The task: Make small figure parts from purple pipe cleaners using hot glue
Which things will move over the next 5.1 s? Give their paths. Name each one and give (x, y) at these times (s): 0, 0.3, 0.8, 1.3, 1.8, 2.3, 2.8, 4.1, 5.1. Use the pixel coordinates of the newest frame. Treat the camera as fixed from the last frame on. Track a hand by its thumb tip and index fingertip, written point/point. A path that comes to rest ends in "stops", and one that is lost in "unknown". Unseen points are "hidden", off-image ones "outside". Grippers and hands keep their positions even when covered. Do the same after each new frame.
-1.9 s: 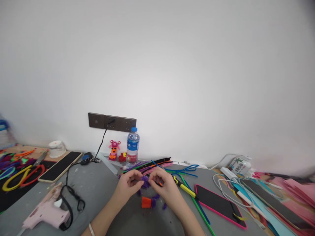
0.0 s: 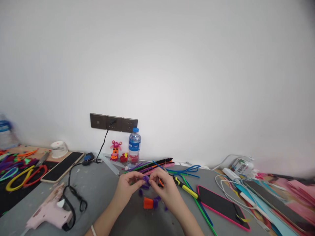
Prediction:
right hand: (151, 180)/(151, 184) (151, 179)/(151, 183) (147, 175)/(149, 181) (146, 176)/(148, 179) (147, 176)/(146, 177) (148, 180)/(144, 173) (147, 183)/(145, 171) (145, 185)/(144, 169) (145, 186)/(144, 175)

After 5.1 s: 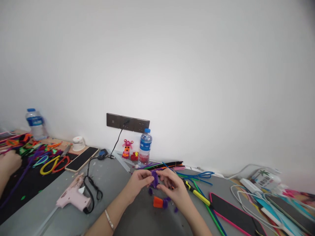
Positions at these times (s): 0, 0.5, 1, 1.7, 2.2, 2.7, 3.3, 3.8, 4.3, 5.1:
folded purple pipe cleaner piece: (155, 178) (153, 175) (152, 175) (152, 175) (139, 158) (137, 157) (138, 158) (136, 158) (135, 156) (132, 154)
pink hot glue gun: (73, 195) (73, 195) (73, 195) (65, 196) (172, 158) (158, 168) (155, 169) (155, 169) stops
left hand: (156, 176)/(153, 181) (154, 173)/(152, 178) (152, 173)/(151, 177) (153, 174)/(150, 176) (140, 158)/(139, 159) (138, 158)/(136, 159) (139, 160)/(138, 160) (139, 160)/(137, 160) (136, 158)/(134, 158) (133, 156)/(131, 155)
right hand: (156, 184)/(155, 173) (175, 173)/(180, 156) (104, 219)/(99, 219) (55, 214)/(65, 195) (166, 163)/(163, 174) (154, 171)/(149, 173) (150, 174)/(147, 179) (149, 174)/(148, 180) (148, 175)/(148, 183) (146, 176)/(146, 181)

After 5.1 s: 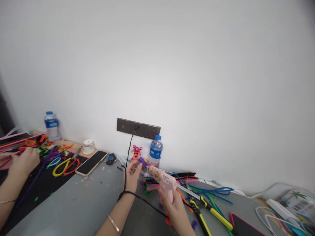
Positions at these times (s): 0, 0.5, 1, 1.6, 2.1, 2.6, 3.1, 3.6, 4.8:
folded purple pipe cleaner piece: (143, 162) (142, 162) (162, 179) (156, 174) (154, 170) (148, 167) (152, 170) stops
pink hot glue gun: (165, 181) (168, 179) (109, 169) (91, 194) (93, 196) stops
short purple pipe cleaner strip: (164, 199) (164, 199) (164, 199) (164, 199) (164, 199) (167, 189) (169, 180) (166, 175) (167, 175)
left hand: (143, 163)/(142, 163) (143, 164)/(140, 163) (161, 176)/(158, 180) (156, 173)/(154, 179) (154, 172)/(151, 173) (148, 167)/(147, 168) (152, 170)/(150, 171) (152, 170)/(151, 172) (154, 171)/(152, 174)
right hand: (158, 187)/(157, 192) (165, 183)/(162, 193) (112, 186)/(115, 169) (92, 207)/(96, 191) (141, 214)/(135, 213) (166, 195)/(165, 197) (175, 178)/(174, 176) (172, 176)/(172, 177) (169, 177)/(172, 184)

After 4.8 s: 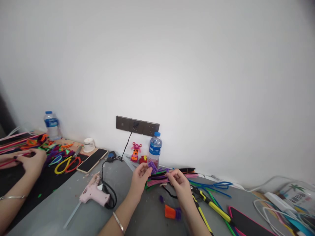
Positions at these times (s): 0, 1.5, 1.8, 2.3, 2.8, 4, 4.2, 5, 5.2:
folded purple pipe cleaner piece: (153, 167) (150, 166) (153, 168) (154, 169) (154, 171) (156, 172) stops
short purple pipe cleaner strip: (166, 171) (169, 170) (169, 170) (170, 171) (171, 174) stops
right hand: (167, 172)/(171, 179) (171, 172)/(172, 176) (170, 173)/(168, 170) (169, 173)/(167, 173) (168, 175)/(169, 176) (175, 175)/(175, 175) (177, 174)/(177, 176) stops

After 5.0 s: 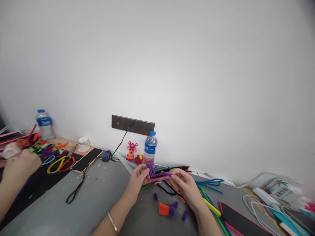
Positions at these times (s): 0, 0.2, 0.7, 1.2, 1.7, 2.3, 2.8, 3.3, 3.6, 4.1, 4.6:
folded purple pipe cleaner piece: (151, 170) (151, 170) (153, 174) (154, 177) (151, 171) (151, 170) (152, 170) (151, 170) (152, 170) (153, 172) (156, 174)
short purple pipe cleaner strip: (166, 174) (166, 174) (164, 173) (162, 168) (161, 166) (158, 167) (156, 171) (153, 171) (153, 171) (154, 173) (157, 175)
left hand: (150, 167)/(148, 172) (151, 168)/(149, 173) (153, 170)/(151, 176) (154, 172)/(152, 178) (152, 169)/(151, 172) (151, 168)/(150, 171) (152, 169)/(150, 171) (151, 170)/(149, 172) (152, 170)/(149, 172) (153, 171)/(151, 172) (154, 173)/(153, 173)
right hand: (171, 174)/(171, 175) (171, 174)/(172, 174) (170, 173)/(169, 174) (167, 170)/(166, 171) (166, 169)/(167, 168) (163, 172)/(163, 175) (158, 175)/(157, 173) (157, 174)/(153, 172) (158, 174)/(153, 172) (158, 176)/(156, 174) (158, 177)/(157, 175)

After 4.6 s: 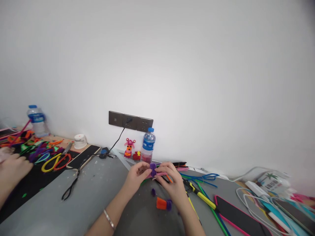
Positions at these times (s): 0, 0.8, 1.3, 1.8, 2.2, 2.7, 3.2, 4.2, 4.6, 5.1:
left hand: (152, 169)/(151, 169) (153, 169)/(152, 169) (153, 170)/(151, 170) (152, 171)/(151, 171) (152, 171)/(151, 171) (153, 174)/(152, 174) (154, 173)/(151, 172) (152, 176)/(155, 172) (153, 175)/(153, 168) (151, 172)/(150, 169)

